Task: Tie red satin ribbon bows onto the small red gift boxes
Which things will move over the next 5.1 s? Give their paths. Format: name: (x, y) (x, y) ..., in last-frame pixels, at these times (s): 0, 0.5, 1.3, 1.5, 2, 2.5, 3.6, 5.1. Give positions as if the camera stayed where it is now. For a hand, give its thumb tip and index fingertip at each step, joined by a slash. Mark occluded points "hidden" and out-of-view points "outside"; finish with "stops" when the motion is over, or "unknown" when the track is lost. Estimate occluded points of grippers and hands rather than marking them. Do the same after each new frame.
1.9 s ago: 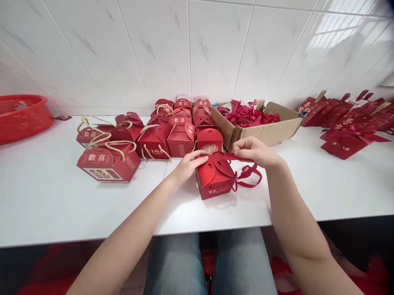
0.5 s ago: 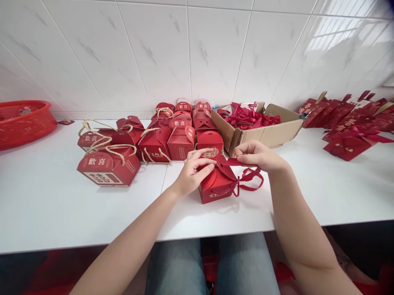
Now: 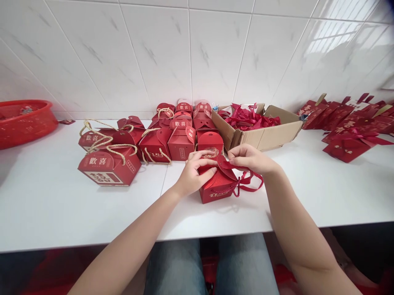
small red gift box with petal flaps: (217, 182) (218, 181) (213, 180) (210, 178) (211, 178) (210, 176) (211, 176) (209, 180)
red satin ribbon: (237, 170) (235, 173) (230, 170) (219, 162) (219, 162) (225, 136) (218, 160) (215, 162)
left hand: (215, 169)/(220, 166) (216, 168)/(218, 169) (210, 153)/(210, 157) (197, 140)/(198, 143) (204, 164)/(206, 156) (196, 157)/(198, 157) (192, 156)/(193, 149) (190, 158)/(193, 151)
right hand: (229, 164)/(240, 166) (228, 168)/(239, 171) (224, 145)/(215, 149) (223, 146)/(215, 156) (220, 146)/(221, 150) (237, 98)/(237, 109) (206, 151)/(207, 149) (201, 148)/(208, 157)

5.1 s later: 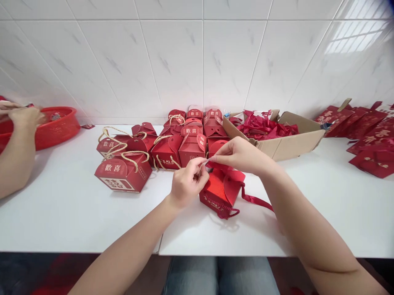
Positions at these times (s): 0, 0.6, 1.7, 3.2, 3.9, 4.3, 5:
small red gift box with petal flaps: (222, 191) (220, 189) (220, 189) (217, 186) (220, 195) (225, 200) (239, 213)
red satin ribbon: (231, 175) (230, 174) (233, 179) (209, 165) (212, 163) (220, 154) (232, 153)
left hand: (203, 168)/(206, 162) (201, 168)/(205, 160) (200, 168)/(204, 160) (158, 77)/(158, 90) (179, 56)/(176, 53) (218, 71)/(218, 54) (230, 56)/(221, 12)
right hand: (215, 159)/(222, 169) (218, 158)/(237, 159) (209, 164)/(212, 160) (248, 191)/(246, 199) (278, 126)/(274, 140) (287, 98)/(270, 99) (301, 73)/(282, 81)

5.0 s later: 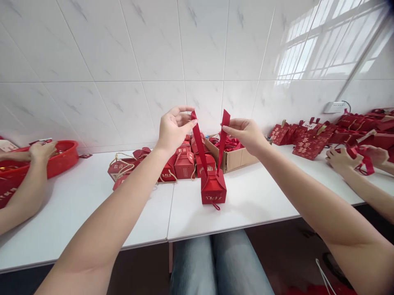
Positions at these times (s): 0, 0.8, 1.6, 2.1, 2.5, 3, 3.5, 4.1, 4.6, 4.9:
small red gift box with petal flaps: (213, 187) (206, 193) stops
red satin ribbon: (205, 157) (201, 157) (207, 151) (208, 150) (207, 153) (209, 152) (209, 170) (209, 183) stops
left hand: (198, 123)/(193, 111) (201, 126)/(194, 122) (209, 128)/(202, 128) (207, 141)/(205, 129) (198, 145)/(202, 145) (209, 140)/(205, 135) (164, 157)/(164, 152) (152, 186)/(152, 180) (188, 180)/(188, 175) (202, 181)/(195, 188)
right hand: (222, 127)/(220, 127) (216, 124)/(213, 128) (204, 122)/(204, 132) (206, 127)/(205, 134) (214, 141)/(211, 143) (214, 138)/(211, 139) (247, 165)/(249, 169) (265, 184)/(266, 187) (228, 180)/(228, 178) (213, 185)/(224, 191)

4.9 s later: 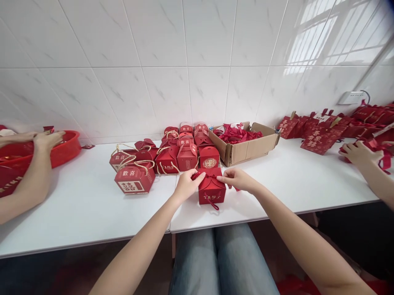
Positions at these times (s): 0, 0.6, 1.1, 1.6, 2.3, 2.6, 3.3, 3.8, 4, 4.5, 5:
small red gift box with petal flaps: (212, 187) (208, 189) (212, 193) (212, 194) (212, 194) (212, 194) (212, 194) (212, 194) (214, 191) (212, 192) (214, 196)
red satin ribbon: (211, 176) (214, 181) (220, 172) (217, 177) (210, 175) (214, 175) (211, 177) (212, 176) (214, 178) (214, 181) (213, 183)
left hand: (205, 173)/(197, 181) (201, 176)/(194, 183) (211, 176)/(210, 169) (214, 166)/(212, 167) (218, 162)/(217, 168) (210, 160)/(210, 162) (210, 179)/(207, 174) (208, 177)/(209, 176) (209, 175)/(211, 175) (210, 180)/(210, 179) (206, 182)/(210, 181)
right hand: (216, 177)/(227, 184) (230, 189)/(229, 194) (229, 172)/(222, 168) (216, 173)/(216, 180) (213, 182)/(213, 189) (210, 180)/(212, 187) (214, 177)/(213, 175) (215, 176)/(214, 179) (212, 176)/(213, 183) (215, 174)/(213, 183) (224, 182)/(221, 180)

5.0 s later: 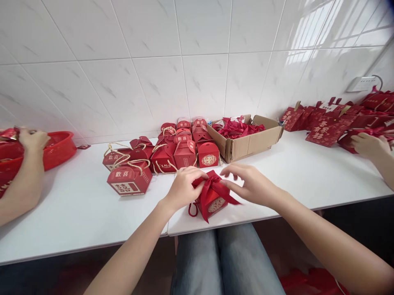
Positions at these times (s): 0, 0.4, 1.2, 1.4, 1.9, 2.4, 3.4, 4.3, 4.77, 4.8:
left hand: (204, 182)/(208, 180) (202, 179)/(205, 180) (199, 176)/(199, 181) (208, 170)/(200, 180) (213, 186)/(197, 185) (211, 185)/(202, 179) (215, 184)/(203, 191) (214, 186)/(193, 189) (213, 184)/(195, 187) (213, 184)/(195, 187)
right hand: (223, 182)/(220, 179) (216, 183)/(208, 183) (220, 182)/(214, 181) (220, 182)/(215, 182) (224, 181)/(215, 184) (229, 186)/(211, 186) (228, 180)/(224, 184) (222, 172)/(227, 181) (228, 176)/(231, 182) (228, 175)/(231, 182)

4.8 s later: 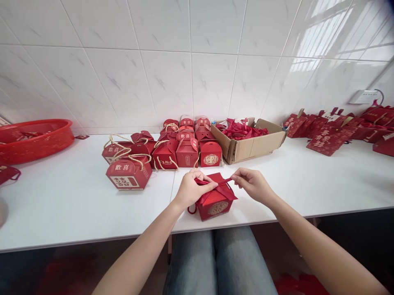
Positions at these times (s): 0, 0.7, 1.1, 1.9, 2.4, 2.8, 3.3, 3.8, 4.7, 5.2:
small red gift box with petal flaps: (214, 198) (211, 195) (211, 195) (210, 190) (211, 190) (210, 188) (209, 191) (210, 190) (211, 191) (211, 194)
red satin ribbon: (219, 185) (216, 182) (216, 182) (215, 180) (216, 179) (213, 176) (210, 174) (208, 174) (209, 176) (207, 180)
left hand: (216, 184)/(198, 186) (211, 182)/(208, 184) (210, 181)/(202, 185) (213, 180)/(204, 174) (213, 179)/(204, 173) (212, 177)/(203, 172) (207, 174)/(203, 170) (205, 180)/(197, 175) (208, 175)/(204, 176) (211, 172)/(202, 178)
right hand: (232, 176)/(234, 183) (225, 189)/(235, 201) (229, 193)/(240, 203) (198, 198)/(197, 196) (199, 195)/(194, 195) (201, 198)/(196, 199) (224, 182)/(220, 170) (217, 175)/(217, 171) (212, 173)/(211, 176) (208, 180)/(209, 184)

